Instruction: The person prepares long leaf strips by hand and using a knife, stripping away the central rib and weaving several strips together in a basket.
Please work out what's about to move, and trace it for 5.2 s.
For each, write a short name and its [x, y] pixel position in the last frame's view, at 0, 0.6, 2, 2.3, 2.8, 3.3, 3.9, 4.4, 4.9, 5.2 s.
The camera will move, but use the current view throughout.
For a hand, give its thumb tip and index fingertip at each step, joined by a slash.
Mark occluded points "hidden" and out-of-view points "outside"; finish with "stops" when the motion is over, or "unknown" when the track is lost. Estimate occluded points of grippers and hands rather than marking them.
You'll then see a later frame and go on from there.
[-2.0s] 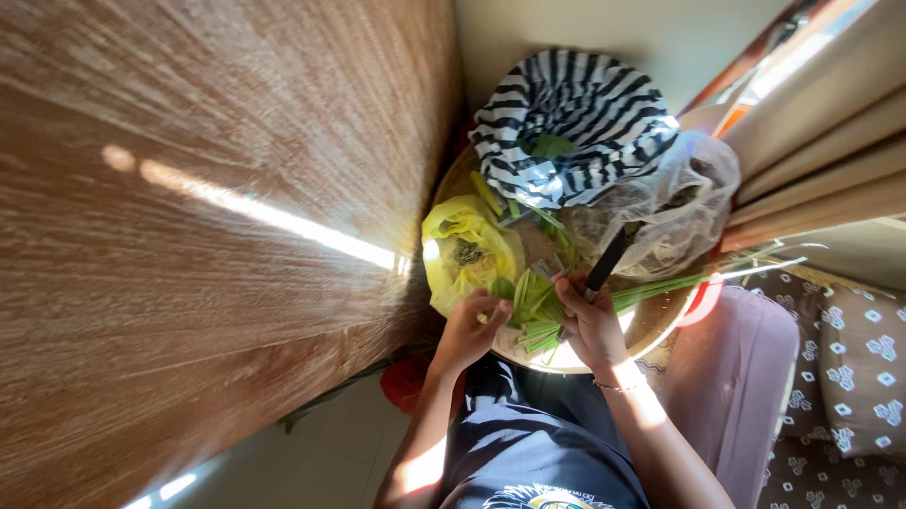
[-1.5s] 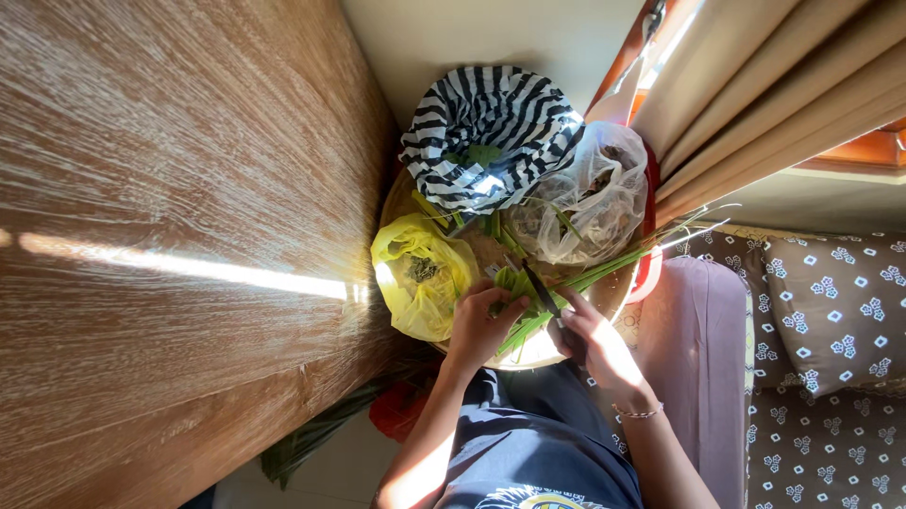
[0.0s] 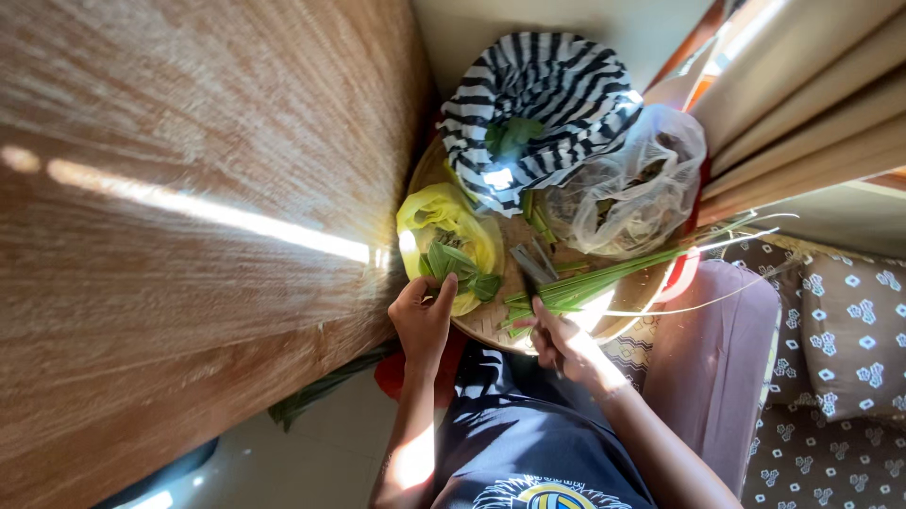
black-handled knife: [535, 301] [565, 247] hidden hidden hidden [599, 289] [588, 308] [618, 305] [677, 283] [663, 267]
small bunch of broad green leaves: [456, 269] [424, 286] [685, 294] [668, 301] [655, 304] [601, 289] [533, 280] [547, 281] [552, 230] [529, 130]
left hand: [451, 273]/[446, 286] [432, 291]/[438, 284] [663, 320]/[645, 310] [647, 327]/[635, 318] [634, 323]/[621, 319] [606, 314]/[594, 314] [537, 297]/[521, 309] [549, 297]/[529, 305] [529, 237]/[534, 239] [518, 132]/[529, 159]
right hand: [536, 308]/[517, 329] [530, 279]/[527, 268] [667, 348]/[651, 347] [653, 362]/[653, 338] [653, 348]/[656, 324] [604, 330]/[609, 302] [595, 334]/[598, 334] [596, 314]/[603, 328] [651, 295]/[638, 301] [642, 285]/[634, 296]

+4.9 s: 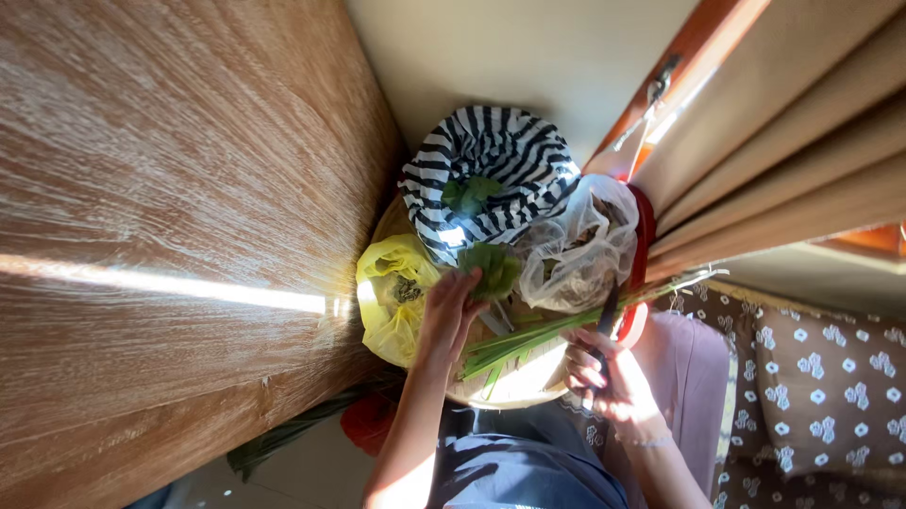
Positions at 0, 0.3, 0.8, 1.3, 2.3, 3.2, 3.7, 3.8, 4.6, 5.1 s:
black-handled knife: [606, 322] [592, 307] [447, 312] [403, 358] hidden hidden hidden hidden hidden hidden
small bunch of broad green leaves: [488, 269] [476, 173] [461, 189] [461, 189] hidden hidden hidden hidden hidden hidden
large clear plastic bag of palm leaves: [283, 436] [283, 436] [283, 436] [283, 436] [283, 436] [300, 395] [262, 435] [250, 440] [273, 427] [260, 441]
left hand: [470, 273]/[477, 275] [468, 173]/[480, 198] [348, 332]/[360, 324] [319, 455]/[321, 450] [288, 451]/[286, 439] [364, 381]/[363, 380] [384, 365]/[381, 361] [363, 398]/[364, 396] [313, 469]/[306, 461] [315, 457]/[306, 445]
right hand: [583, 333]/[571, 338] [574, 323]/[566, 334] [463, 335]/[470, 320] [399, 377]/[404, 376] [309, 415]/[307, 417] [345, 336]/[352, 333] [278, 394]/[275, 400] [282, 396]/[278, 402] [354, 395]/[352, 391] [331, 399]/[328, 387]

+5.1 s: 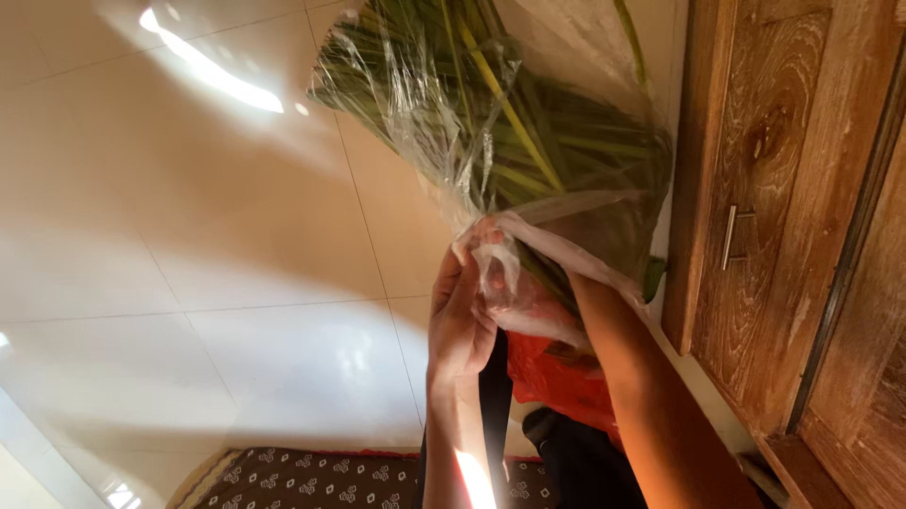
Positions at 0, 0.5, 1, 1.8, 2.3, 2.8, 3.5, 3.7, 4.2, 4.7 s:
large clear plastic bag of palm leaves: [495, 127] [514, 93] [490, 120] [550, 95] stops
thick bundle of long palm leaves: [545, 198] [609, 238] [588, 228] [566, 305] [518, 219] [603, 149] [576, 115] [553, 121] [523, 102] [548, 95]
left hand: [466, 259]/[483, 231] [551, 275]/[522, 203] [496, 240]/[491, 223] [585, 293]/[592, 287] [532, 210]/[529, 201] [536, 229]/[531, 211] [523, 205]/[521, 188] [509, 206]/[507, 191] [487, 181]/[482, 165] [504, 185]/[502, 168]
right hand: [522, 215]/[525, 190] [598, 157]/[534, 197] [579, 275]/[611, 266] [677, 469]/[699, 424] [560, 305]/[577, 288] [617, 193]/[634, 179] [561, 130]/[567, 118] [558, 145]/[565, 142] [541, 93]/[558, 82] [502, 87]/[522, 47]

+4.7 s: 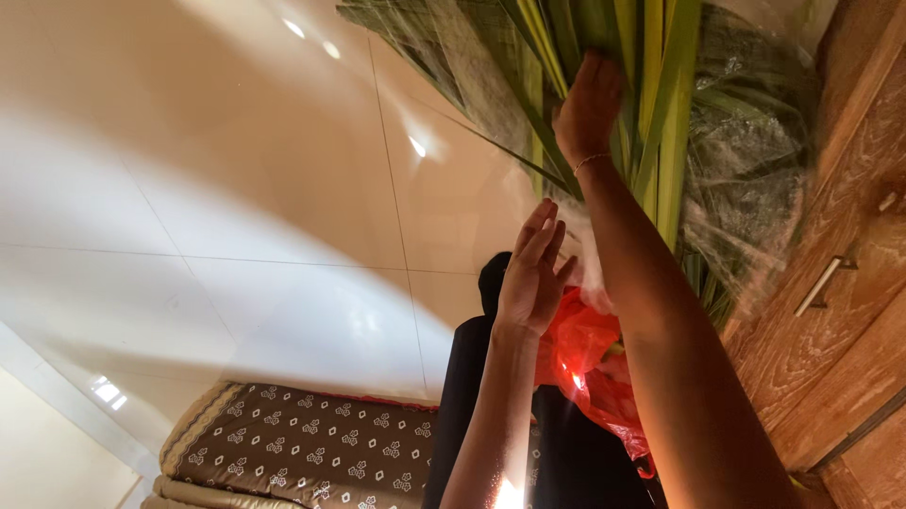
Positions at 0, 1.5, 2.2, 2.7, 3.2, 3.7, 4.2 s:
thick bundle of long palm leaves: [616, 120] [643, 218] [672, 285] [691, 285] [518, 355] [555, 374] [613, 339]
left hand: [547, 226]/[546, 202] [605, 278]/[585, 237] [638, 307]/[651, 291] [634, 370]/[631, 287] [580, 501]/[544, 386] [554, 377]/[532, 388] [566, 345]/[560, 328]
right hand: [557, 104]/[591, 58] [621, 270]/[620, 247] [661, 326]/[669, 295] [669, 321]/[688, 290] [676, 439]/[683, 484] [531, 437]/[551, 400] [648, 332]/[665, 344]

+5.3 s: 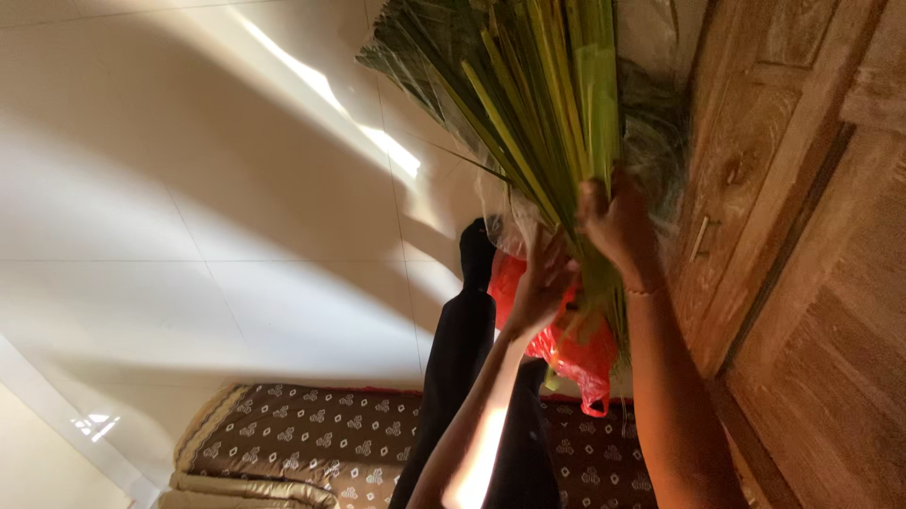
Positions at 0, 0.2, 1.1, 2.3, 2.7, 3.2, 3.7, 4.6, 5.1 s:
thick bundle of long palm leaves: [566, 156] [590, 159] [595, 174] [581, 203] [581, 203] [581, 203] [581, 203] hidden hidden
thin bunch of long palm leaves: hidden hidden [648, 142] [624, 151] [739, 440] hidden hidden outside outside
left hand: [570, 270]/[536, 223] [561, 270]/[541, 232] [558, 254]/[553, 230] [548, 279]/[546, 252] [584, 400]/[580, 323] outside outside outside outside
right hand: [587, 177]/[594, 173] [599, 155]/[624, 150] [634, 175]/[659, 164] [599, 138]/[608, 152] [631, 359]/[624, 401] outside outside outside outside

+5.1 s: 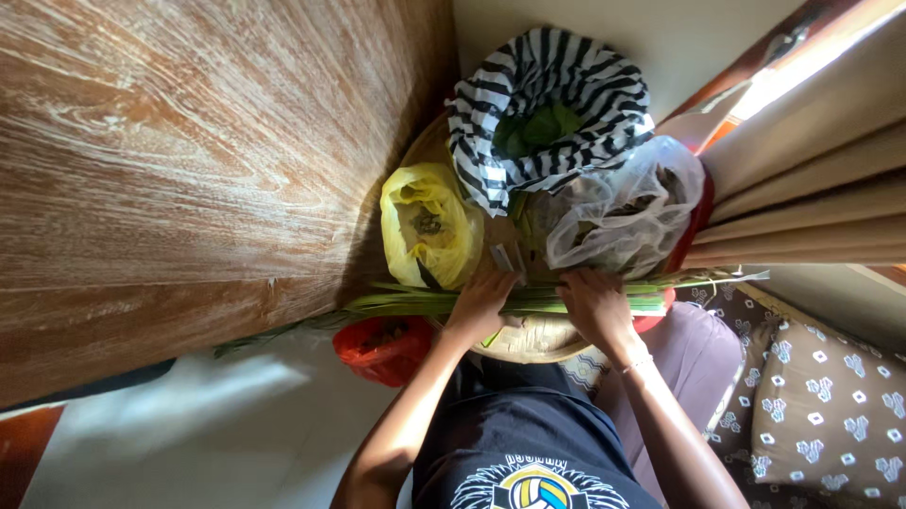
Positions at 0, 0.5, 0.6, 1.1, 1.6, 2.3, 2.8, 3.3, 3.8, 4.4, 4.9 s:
thin bunch of long palm leaves: [460, 303] [450, 300] [451, 299] [433, 307] stops
metal stapler: [507, 262] [525, 262] [529, 262] [553, 262] [615, 312] [621, 307] [633, 315] [690, 347] [762, 380] [742, 391] [785, 388]
cut green palm leaf strip: hidden hidden hidden hidden [538, 311] [540, 308] [552, 321] [588, 335] [651, 354] [674, 299] [635, 285]
left hand: [520, 329]/[522, 271] [496, 310]/[502, 291] [498, 309]/[500, 296] [478, 299]/[479, 297] [508, 317]/[507, 313] [531, 338]/[537, 298] [545, 349]/[552, 307] [580, 366]/[592, 322] [630, 392]/[633, 356] [704, 349]/[688, 323] [667, 330]/[658, 306]
right hand: [561, 293]/[566, 280] [507, 254]/[518, 241] [511, 244]/[520, 234] [555, 262]/[546, 239] [581, 297]/[598, 299] [557, 314]/[574, 279] [564, 334]/[589, 280] [602, 342]/[642, 306] [665, 382]/[695, 317] [733, 346]/[753, 331] [711, 340]/[760, 336]

